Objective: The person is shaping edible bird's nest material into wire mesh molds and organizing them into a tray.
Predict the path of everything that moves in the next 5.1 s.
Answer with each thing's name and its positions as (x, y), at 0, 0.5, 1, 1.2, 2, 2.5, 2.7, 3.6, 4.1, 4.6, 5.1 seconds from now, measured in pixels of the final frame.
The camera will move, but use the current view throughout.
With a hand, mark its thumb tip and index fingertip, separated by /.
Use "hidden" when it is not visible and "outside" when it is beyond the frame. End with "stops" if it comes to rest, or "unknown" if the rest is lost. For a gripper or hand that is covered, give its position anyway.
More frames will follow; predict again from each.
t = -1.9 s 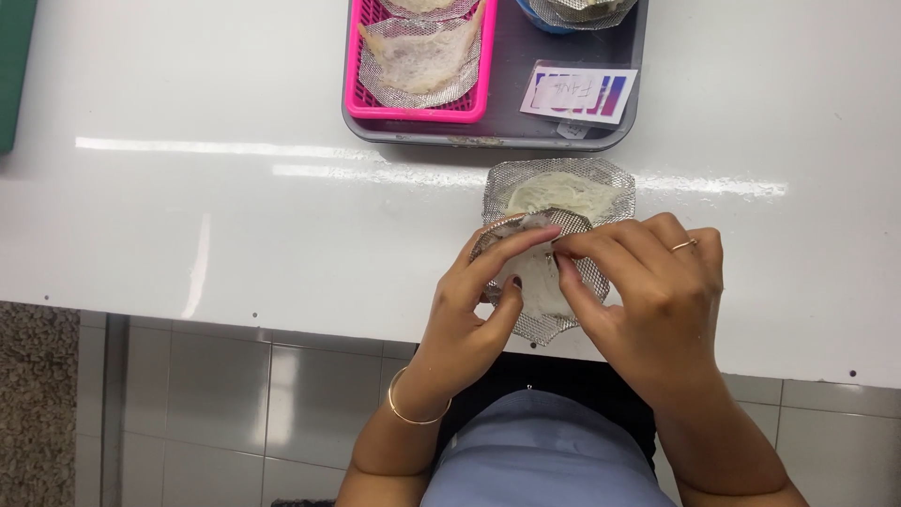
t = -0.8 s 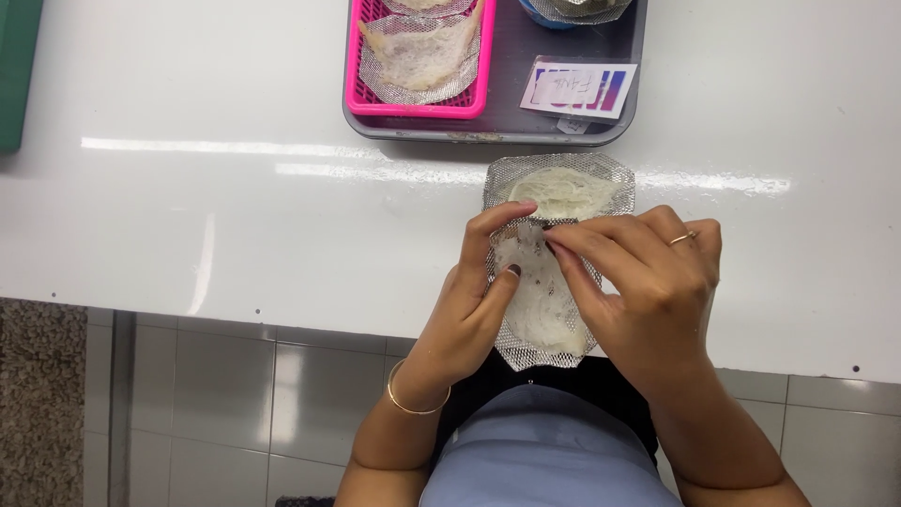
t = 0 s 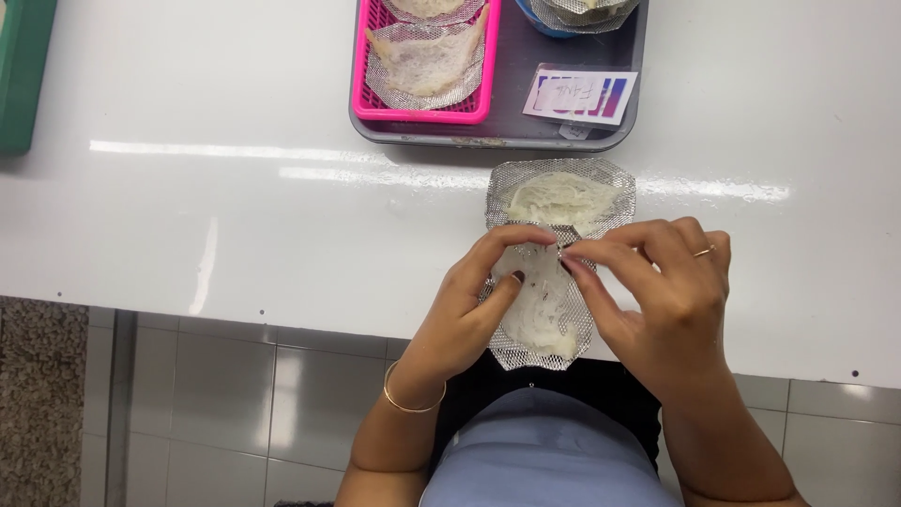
wire mesh mold with thin white bird's nest: (541, 297) (543, 314) (545, 316) (546, 317) (543, 321) (546, 315) (545, 312) (539, 307) (535, 306) stops
left hand: (512, 281)/(550, 240) (510, 301)/(569, 245) (523, 290)/(571, 238) (527, 289)/(571, 237) (525, 284)/(571, 234) (525, 290)/(566, 252) (513, 293)/(567, 276) (536, 300)/(573, 262) (538, 299)/(568, 259) (534, 281)/(561, 248) (532, 282)/(558, 251)
right hand: (569, 247)/(571, 251) (551, 252)/(547, 263) (545, 246)/(551, 255) (546, 251)/(551, 258) (550, 251)/(549, 262) (579, 254)/(587, 257) (598, 248)/(599, 257) (610, 292)/(571, 288) (583, 281)/(581, 284) (563, 252)/(558, 271) (571, 272)/(577, 281)

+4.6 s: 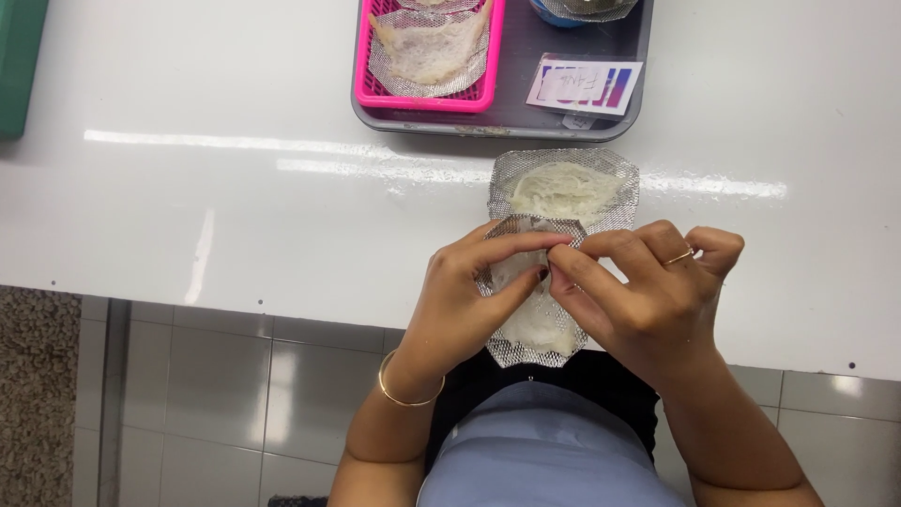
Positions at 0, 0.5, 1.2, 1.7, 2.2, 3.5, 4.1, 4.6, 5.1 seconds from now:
wire mesh mold with thin white bird's nest: (536, 292) (535, 293) (532, 294) (479, 206) (554, 198) outside outside stops
left hand: (539, 269)/(567, 236) (537, 270)/(564, 239) (555, 288)/(567, 246) (444, 233)/(449, 159) (484, 234)/(481, 157) outside outside unknown
right hand: (567, 241)/(562, 259) (575, 261)/(581, 270) (571, 265)/(571, 271) (608, 269)/(598, 223) (622, 235)/(617, 186) (755, 186)/(752, 158) (746, 191)/(741, 165) stops

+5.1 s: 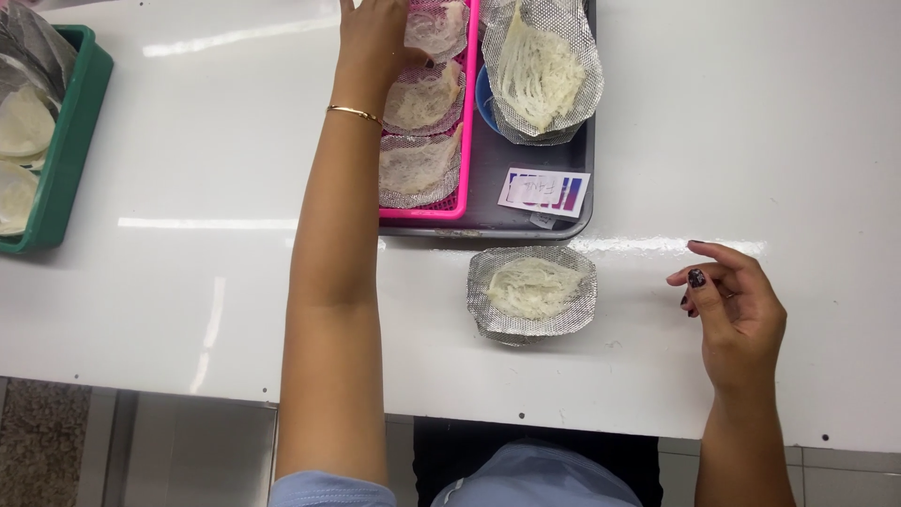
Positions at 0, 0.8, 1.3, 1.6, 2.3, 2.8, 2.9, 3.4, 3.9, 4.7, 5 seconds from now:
wire mesh mold with cream bird's nest: (422, 97) (422, 97) (422, 97) (422, 97) (422, 97) (412, 98) (402, 95) (393, 289) (524, 371) (525, 398) (530, 398)
left hand: (428, 63)/(405, 15) (380, 88)/(378, 91) (357, 178)/(356, 186) (363, 103)/(370, 101) (369, 56)/(375, 51) (357, 46)/(365, 54) (349, 45)/(354, 40) (330, 204)/(334, 222) (436, 374)/(439, 356) (494, 370)/(523, 326) (511, 371)/(526, 328)
right hand: (698, 274)/(693, 250) (685, 285)/(676, 278) (582, 347)/(568, 354) (570, 303)/(572, 313) (567, 306)/(558, 304) (563, 308)/(555, 306) (563, 309)/(554, 306) (575, 329)/(561, 287) (593, 344)/(575, 301) (542, 327)/(522, 325) (547, 345)/(526, 324)

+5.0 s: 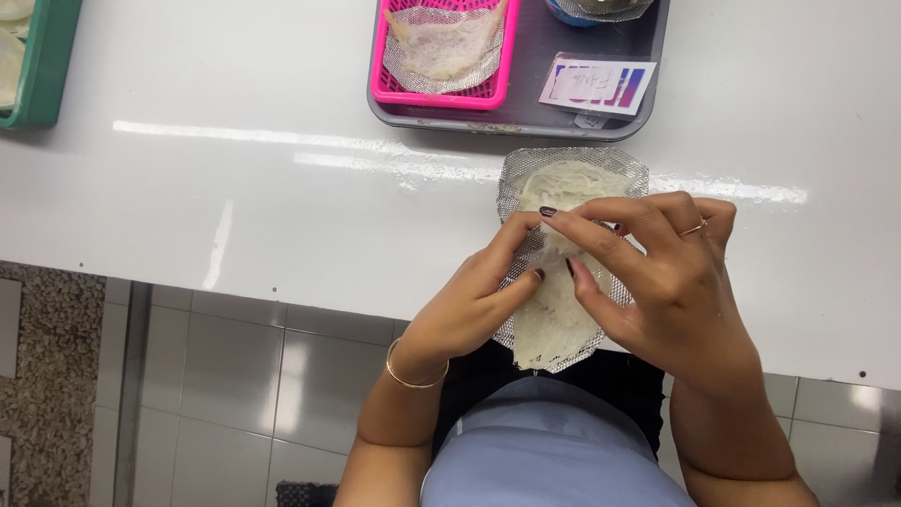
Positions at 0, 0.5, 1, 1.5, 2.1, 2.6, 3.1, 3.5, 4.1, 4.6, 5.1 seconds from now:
wire mesh mold with cream bird's nest: (555, 297) (556, 293) (553, 285) (551, 282) (553, 290) (545, 286) (547, 277) (549, 270) (544, 263) (534, 259) (536, 259)
left hand: (535, 273)/(555, 230) (522, 264)/(545, 210) (509, 270)/(507, 237) (506, 267)/(504, 237) (514, 271)/(523, 240) (500, 264)/(553, 250) (500, 262)/(561, 233) (502, 266)/(562, 240) (503, 266)/(559, 228) (501, 265)/(551, 217) (540, 303)/(564, 224)
right hand: (577, 248)/(558, 220) (576, 234)/(582, 221) (588, 234)/(595, 240) (591, 226)/(592, 236) (558, 213)/(566, 211) (582, 268)/(565, 258) (569, 290)/(532, 274) (618, 288)/(595, 280) (556, 256)/(560, 263) (594, 253)/(545, 269) (600, 257)/(563, 290)

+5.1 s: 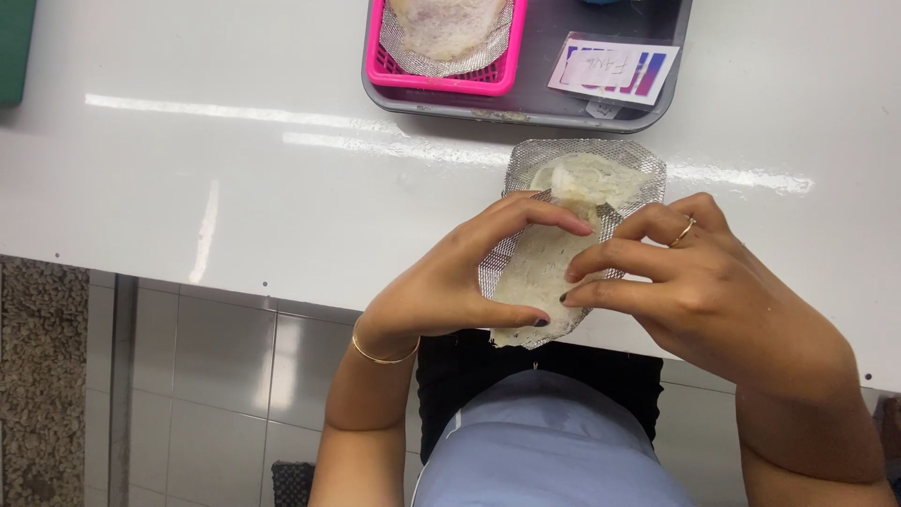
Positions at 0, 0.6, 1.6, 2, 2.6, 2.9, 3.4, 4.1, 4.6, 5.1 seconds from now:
left hand: (556, 319)/(583, 234) (564, 333)/(584, 234) (560, 313)/(561, 250) (560, 309)/(578, 244) (566, 314)/(583, 245) (564, 304)/(586, 243) (536, 290)/(586, 241) (550, 295)/(584, 235) (557, 299)/(585, 235) (551, 284)/(582, 225)
right hand: (616, 264)/(576, 299) (599, 281)/(571, 289) (631, 266)/(600, 282) (621, 260)/(587, 275) (637, 242)/(601, 270) (611, 264)/(587, 288) (574, 294)/(571, 306) (633, 273)/(604, 292) (653, 245)/(611, 272) (573, 287)/(565, 302)

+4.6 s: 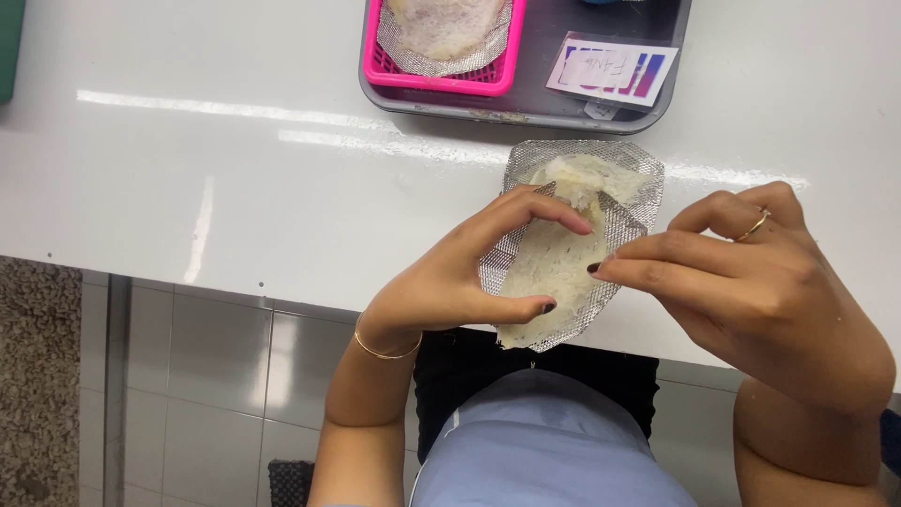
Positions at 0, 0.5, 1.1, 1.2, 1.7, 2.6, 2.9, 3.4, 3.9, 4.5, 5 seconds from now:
wire mesh mold with cream bird's nest: (558, 265) (556, 254) (549, 241) (549, 242) (546, 237) (543, 233) (544, 231) (548, 235) (551, 248) (556, 265) (557, 269)
left hand: (556, 299)/(584, 235) (550, 284)/(581, 225) (557, 282)/(568, 210) (556, 280)/(568, 210) (559, 283)/(565, 203) (557, 278)/(558, 200) (559, 278)/(560, 196) (555, 262)/(566, 201) (570, 299)/(578, 214) (573, 311)/(590, 227) (561, 297)/(592, 231)
right hand: (652, 244)/(609, 271) (571, 286)/(564, 301) (569, 300)/(568, 297) (568, 294)/(568, 302) (582, 296)/(570, 299) (561, 281)/(570, 293) (559, 280)/(571, 293) (560, 278)/(571, 295) (605, 256)/(574, 275) (615, 254)/(588, 278) (604, 259)/(590, 272)

